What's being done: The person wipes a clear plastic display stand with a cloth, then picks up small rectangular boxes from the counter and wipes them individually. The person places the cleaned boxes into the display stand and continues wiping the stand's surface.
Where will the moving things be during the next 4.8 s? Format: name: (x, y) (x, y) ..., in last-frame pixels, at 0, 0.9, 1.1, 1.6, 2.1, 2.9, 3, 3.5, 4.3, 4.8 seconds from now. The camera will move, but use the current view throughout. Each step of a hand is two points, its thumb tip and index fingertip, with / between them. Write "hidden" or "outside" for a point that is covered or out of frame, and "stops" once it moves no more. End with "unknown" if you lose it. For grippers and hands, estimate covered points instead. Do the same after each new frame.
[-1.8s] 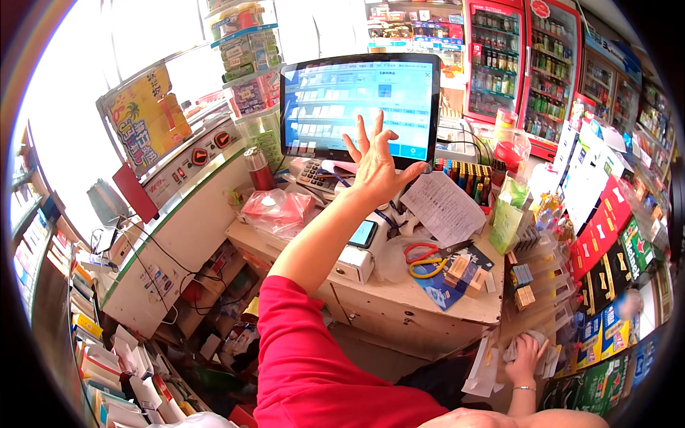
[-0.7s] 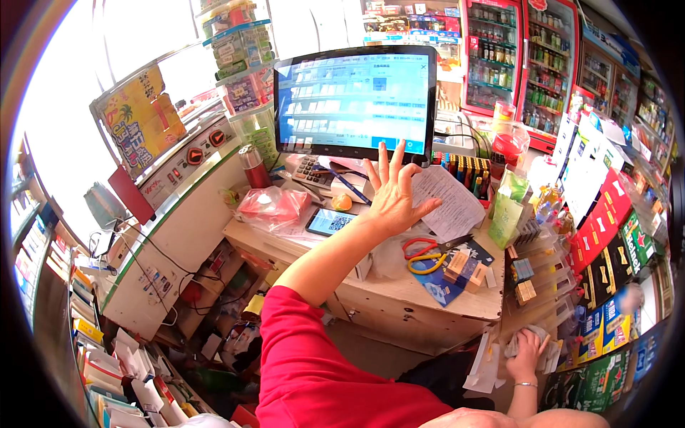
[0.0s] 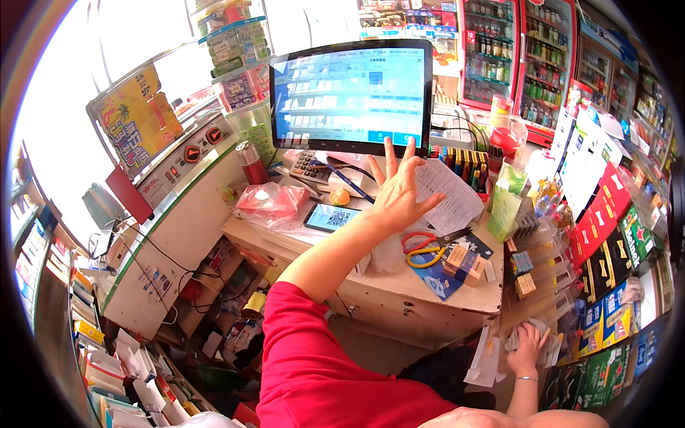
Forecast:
grey-white cloth: (527, 336) (526, 336) (527, 335) (526, 337) (523, 332) (525, 330) (523, 330) (544, 331) (569, 319) (553, 322)
left hand: (439, 197)/(421, 164) (438, 196)/(428, 160) (440, 203)/(443, 181) (478, 180)/(478, 138) (491, 358)/(503, 323) (501, 353)/(507, 321) (501, 353)/(506, 320) (505, 350)/(507, 316) (511, 346)/(519, 311) (514, 341)/(520, 320)
right hand: (517, 348)/(520, 329) (517, 348)/(519, 329) (518, 349)/(520, 330) (516, 350)/(518, 330) (512, 349)/(516, 330) (515, 343)/(518, 333) (514, 348)/(513, 338) (552, 336)/(552, 324) (580, 322)/(588, 312) (529, 333)/(525, 327)

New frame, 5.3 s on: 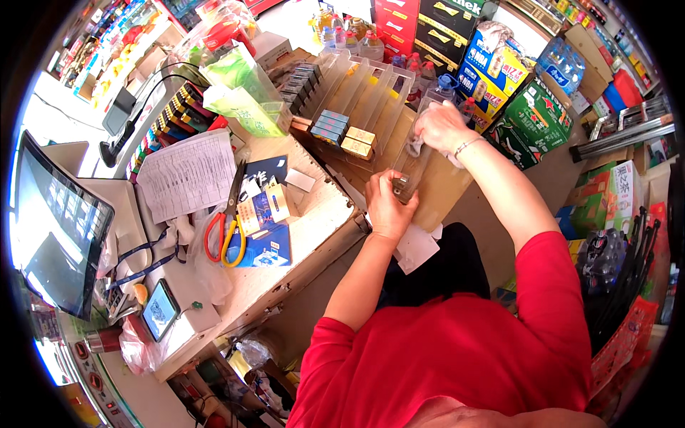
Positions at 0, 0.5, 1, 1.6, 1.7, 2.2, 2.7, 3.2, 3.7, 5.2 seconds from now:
grey-white cloth: (437, 137) (449, 131) (450, 131) (413, 159) (416, 165) (451, 131) (445, 126) (456, 124) (440, 117) (445, 115)
right hand: (428, 131)/(422, 135) (432, 111)/(428, 111) (435, 117)/(434, 116) (418, 152)/(417, 156) (421, 150)/(418, 152) (467, 112)/(456, 98) (450, 115)/(446, 103) (470, 107)/(465, 100) (438, 126)/(444, 105) (446, 123)/(452, 123)

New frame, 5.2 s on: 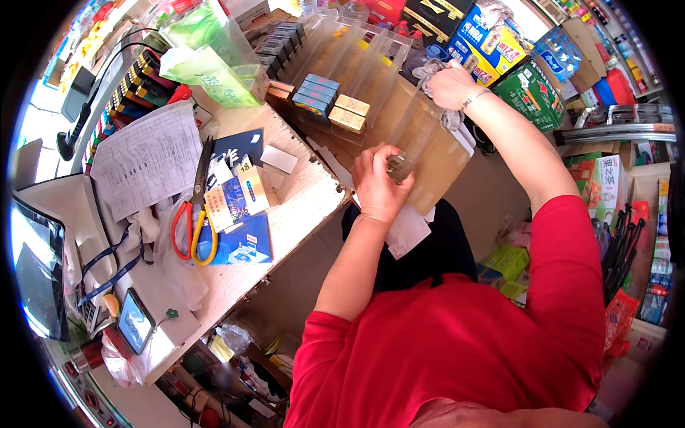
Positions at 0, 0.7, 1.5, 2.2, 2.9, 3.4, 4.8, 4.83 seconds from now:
grey-white cloth: (439, 88) (421, 109) (431, 94) (431, 84) (440, 95) (453, 75) (508, 85) (498, 90)
right hand: (439, 96)/(445, 96) (415, 148)/(412, 146) (436, 147)/(420, 138) (440, 111)/(433, 100) (456, 90)/(449, 80) (485, 55)/(468, 62) (542, 70)/(530, 58) (528, 72)/(518, 63)

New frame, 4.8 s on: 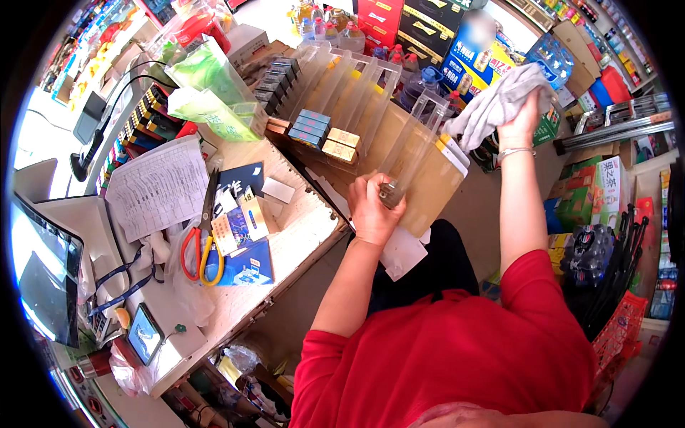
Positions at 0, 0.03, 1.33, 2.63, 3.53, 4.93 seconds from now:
grey-white cloth: (498, 103) (489, 109) (422, 101) (494, 144) (502, 153) (505, 138)
long clear plastic display tray: (412, 147) (414, 145) (409, 150) (502, 116) (508, 112) (483, 156)
left hand: (399, 195)/(385, 178) (400, 195)/(386, 178) (399, 196)/(382, 178) (482, 167)/(454, 137) (482, 175)/(458, 144) (463, 214)/(433, 179)
right hand: (530, 83)/(518, 73) (516, 88)/(507, 79) (422, 100)/(430, 95) (493, 143)/(505, 134) (490, 160)/(489, 156) (544, 126)/(528, 106)

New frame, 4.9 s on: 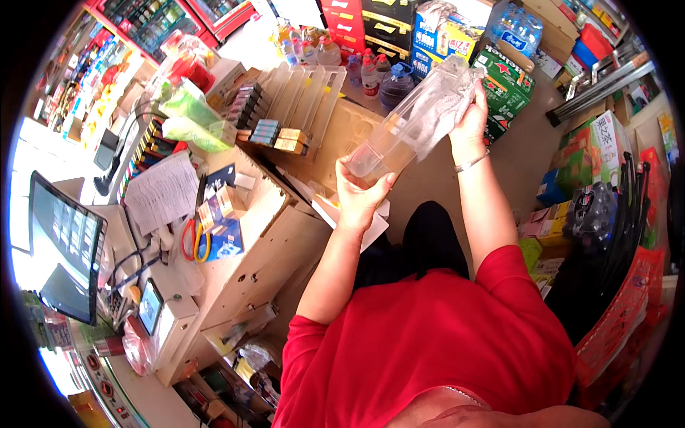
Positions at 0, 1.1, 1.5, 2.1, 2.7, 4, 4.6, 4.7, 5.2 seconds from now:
grey-white cloth: (444, 105) (370, 135) (395, 120) (383, 122) (413, 113) (452, 107) (444, 99) (440, 96) (390, 127)
long clear plastic display tray: (412, 123) (384, 132) (371, 144) (367, 145) (368, 139) (413, 128) (436, 121) (436, 116) (411, 77)
left hand: (393, 177)/(362, 152) (376, 170)/(347, 156) (373, 177)/(342, 161) (368, 181)/(337, 166) (361, 181)/(332, 167) (350, 166)/(356, 151) (403, 185)/(384, 161) (401, 183)/(385, 159) (395, 156)/(372, 135)
right hand: (479, 81)/(460, 68) (354, 168)/(351, 159) (386, 115)/(389, 109) (374, 135)/(377, 127) (438, 96)/(425, 88) (491, 84)/(462, 70) (472, 81)/(448, 69) (463, 83)/(439, 71) (399, 132)/(389, 120)

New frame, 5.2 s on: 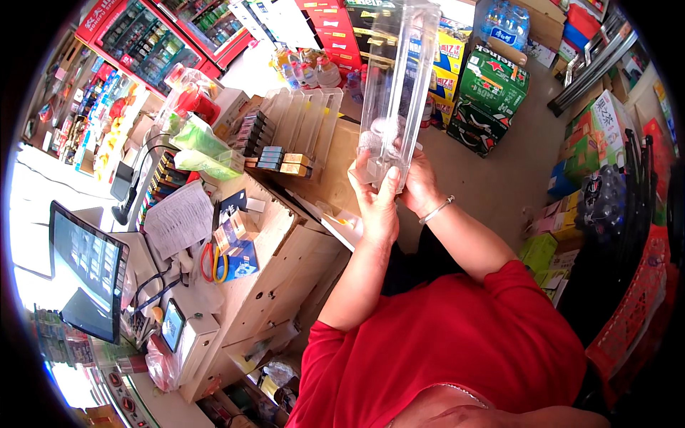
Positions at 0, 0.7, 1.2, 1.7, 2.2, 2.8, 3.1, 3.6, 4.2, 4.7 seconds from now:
grey-white cloth: (385, 141) (405, 149) (393, 149) (397, 111) (403, 115) (410, 165) (396, 158) (404, 156) (403, 150) (414, 164)
long clear plastic display tray: (398, 91) (318, 111) (343, 101) (379, 107) (383, 104) (328, 108) (330, 108) (348, 100) (386, 98) (401, 111)
left hand: (391, 169)/(369, 151) (328, 175)/(336, 161) (352, 170)/(360, 157) (387, 186)/(362, 171) (388, 184)/(372, 168) (325, 158)/(362, 145) (335, 160)/(375, 144) (349, 170)/(374, 149) (382, 180)/(375, 159) (396, 181)/(357, 159)
right hand: (394, 145)/(384, 135) (416, 144)/(410, 117) (389, 146)/(378, 135) (396, 102)/(390, 93) (409, 105)/(394, 96) (409, 156)/(401, 136) (376, 167)/(382, 143) (380, 158)/(388, 134) (393, 140)/(386, 129) (409, 144)/(397, 138)

